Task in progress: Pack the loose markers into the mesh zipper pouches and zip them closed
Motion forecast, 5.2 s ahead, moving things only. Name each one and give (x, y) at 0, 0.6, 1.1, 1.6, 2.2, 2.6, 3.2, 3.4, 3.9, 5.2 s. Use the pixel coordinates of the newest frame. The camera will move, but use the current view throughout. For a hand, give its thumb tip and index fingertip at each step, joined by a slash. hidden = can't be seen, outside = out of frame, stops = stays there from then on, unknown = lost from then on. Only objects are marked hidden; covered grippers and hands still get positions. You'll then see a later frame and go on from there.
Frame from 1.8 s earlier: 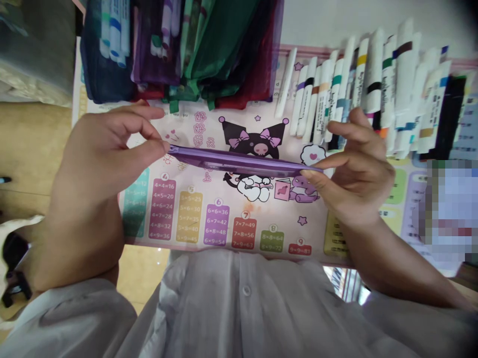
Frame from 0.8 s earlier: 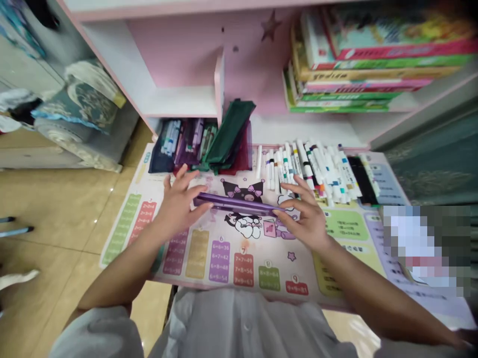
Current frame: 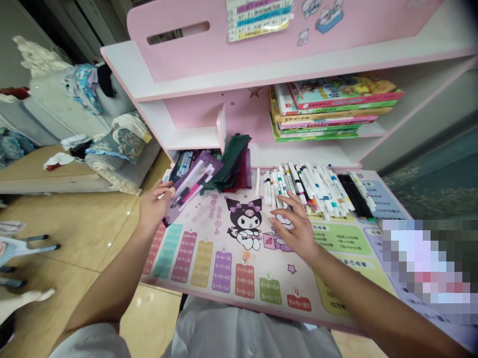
purple mesh zipper pouch: (191, 187) (182, 173) (189, 167) stops
green mesh zipper pouch: (232, 159) (232, 159) (232, 159) (232, 159) (233, 161) (238, 163) (251, 224) (247, 224) (249, 227) (243, 229)
left hand: (174, 190)/(177, 194) (172, 175)/(172, 177) (180, 166)/(181, 168) (209, 165)/(207, 170) (223, 173)/(217, 174) (217, 179)/(212, 182) (233, 221)/(228, 225) (234, 223)/(228, 217) (225, 224)/(221, 224) (229, 227)/(223, 229)
right hand: (271, 217)/(272, 216) (271, 220)/(271, 218) (270, 221)/(270, 218) (270, 220)/(270, 218) (270, 220)/(270, 220) (272, 218)/(272, 215) (269, 221)/(276, 215) (270, 221)/(275, 222) (269, 225)/(273, 226) (224, 218)/(226, 223)

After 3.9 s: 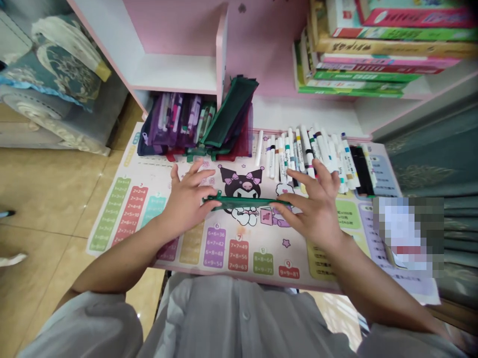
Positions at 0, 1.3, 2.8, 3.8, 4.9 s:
green mesh zipper pouch: (245, 202) (237, 205) stops
right hand: (273, 202)/(277, 204) (220, 195)/(222, 201) (232, 199)/(235, 206) (238, 199)/(240, 207) (245, 199)/(246, 207)

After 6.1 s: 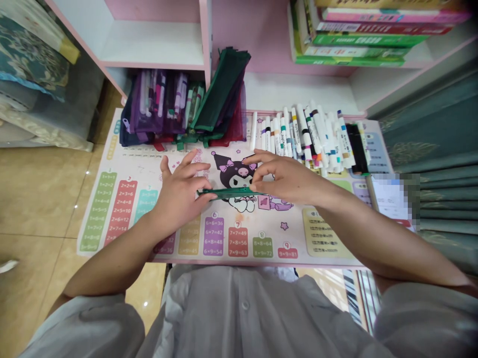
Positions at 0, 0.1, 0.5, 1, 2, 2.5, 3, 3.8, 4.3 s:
right hand: (250, 185)/(253, 193) (252, 185)/(254, 193) (253, 185)/(255, 193) (257, 185)/(260, 193) (263, 186)/(266, 194) (269, 184)/(273, 192) (274, 184)/(281, 192) (282, 184)/(290, 191) (287, 184)/(294, 191)

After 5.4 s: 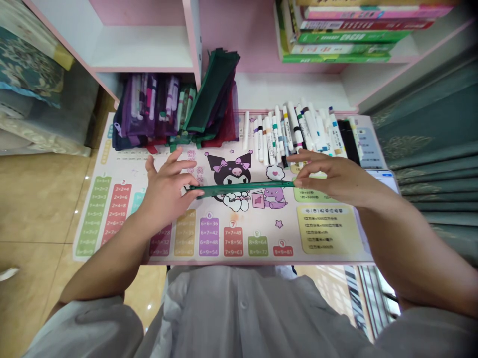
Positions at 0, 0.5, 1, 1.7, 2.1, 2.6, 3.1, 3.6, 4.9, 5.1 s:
green mesh zipper pouch: (239, 187) (239, 187) (242, 188) (262, 169) (247, 176) (231, 200) (229, 198) (228, 197) (231, 195) (230, 194)
plain white marker: (246, 130) (246, 130) (246, 130) (246, 130) (246, 130) (246, 130) (246, 130) (247, 129) (229, 204) (229, 204)
left hand: (202, 187)/(196, 193) (204, 188)/(196, 193) (202, 191)/(197, 196) (212, 198)/(202, 209) (234, 222)/(220, 223) (221, 188)/(215, 201) (217, 186)/(214, 198) stops
right hand: (290, 181)/(298, 188) (298, 180)/(303, 186) (302, 180)/(309, 185) (275, 189)/(269, 193) (248, 183)/(261, 200) (239, 190)/(251, 200) (243, 135)/(247, 132) (243, 144)/(247, 143) (254, 152)/(258, 146) (257, 151)/(264, 143)

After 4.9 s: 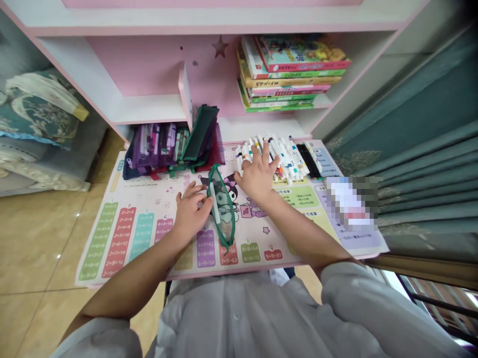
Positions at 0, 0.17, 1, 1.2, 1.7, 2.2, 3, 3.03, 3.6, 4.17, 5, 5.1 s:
white marker with navy band: (237, 162) (237, 162) (237, 162) (233, 165) (221, 190) (218, 195) (217, 201) (217, 201) (217, 201) hidden hidden hidden
white marker with dark band: hidden hidden hidden hidden hidden (228, 162) (228, 162) (228, 162) (228, 172) (223, 202) (217, 206) (217, 206)
right hand: (237, 172)/(240, 168) (240, 172)/(246, 165) (234, 173)/(239, 169) (234, 174)/(238, 169) (227, 205)/(229, 211) (217, 210)/(217, 203) (226, 175)/(230, 175) (226, 176)/(230, 174) (229, 179)/(230, 175) (231, 216)/(230, 218) (225, 186)/(226, 188) (232, 176)/(233, 176)

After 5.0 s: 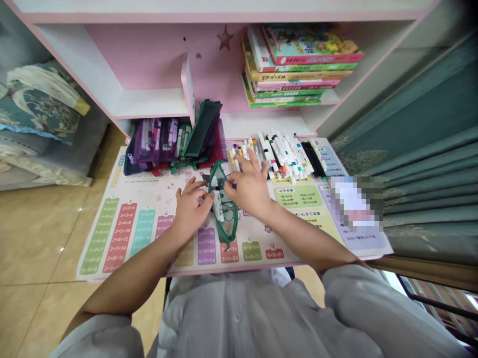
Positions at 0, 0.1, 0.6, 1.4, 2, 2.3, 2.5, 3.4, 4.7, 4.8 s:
white marker with yellow band: (232, 159) (232, 159) (231, 163) (219, 197) (218, 192) (222, 197) stops
white marker with brown band: hidden hidden hidden (236, 161) (236, 161) (236, 161) (235, 163) (224, 194) (219, 205) (219, 205)
right hand: (228, 183)/(228, 185) (235, 174)/(235, 173) (232, 174)/(233, 170) (224, 210)/(223, 212) (218, 199)/(219, 200) (238, 172)/(239, 169) (237, 174)/(238, 170) (227, 205)/(228, 207) (246, 171)/(250, 167) (246, 172)/(249, 169)

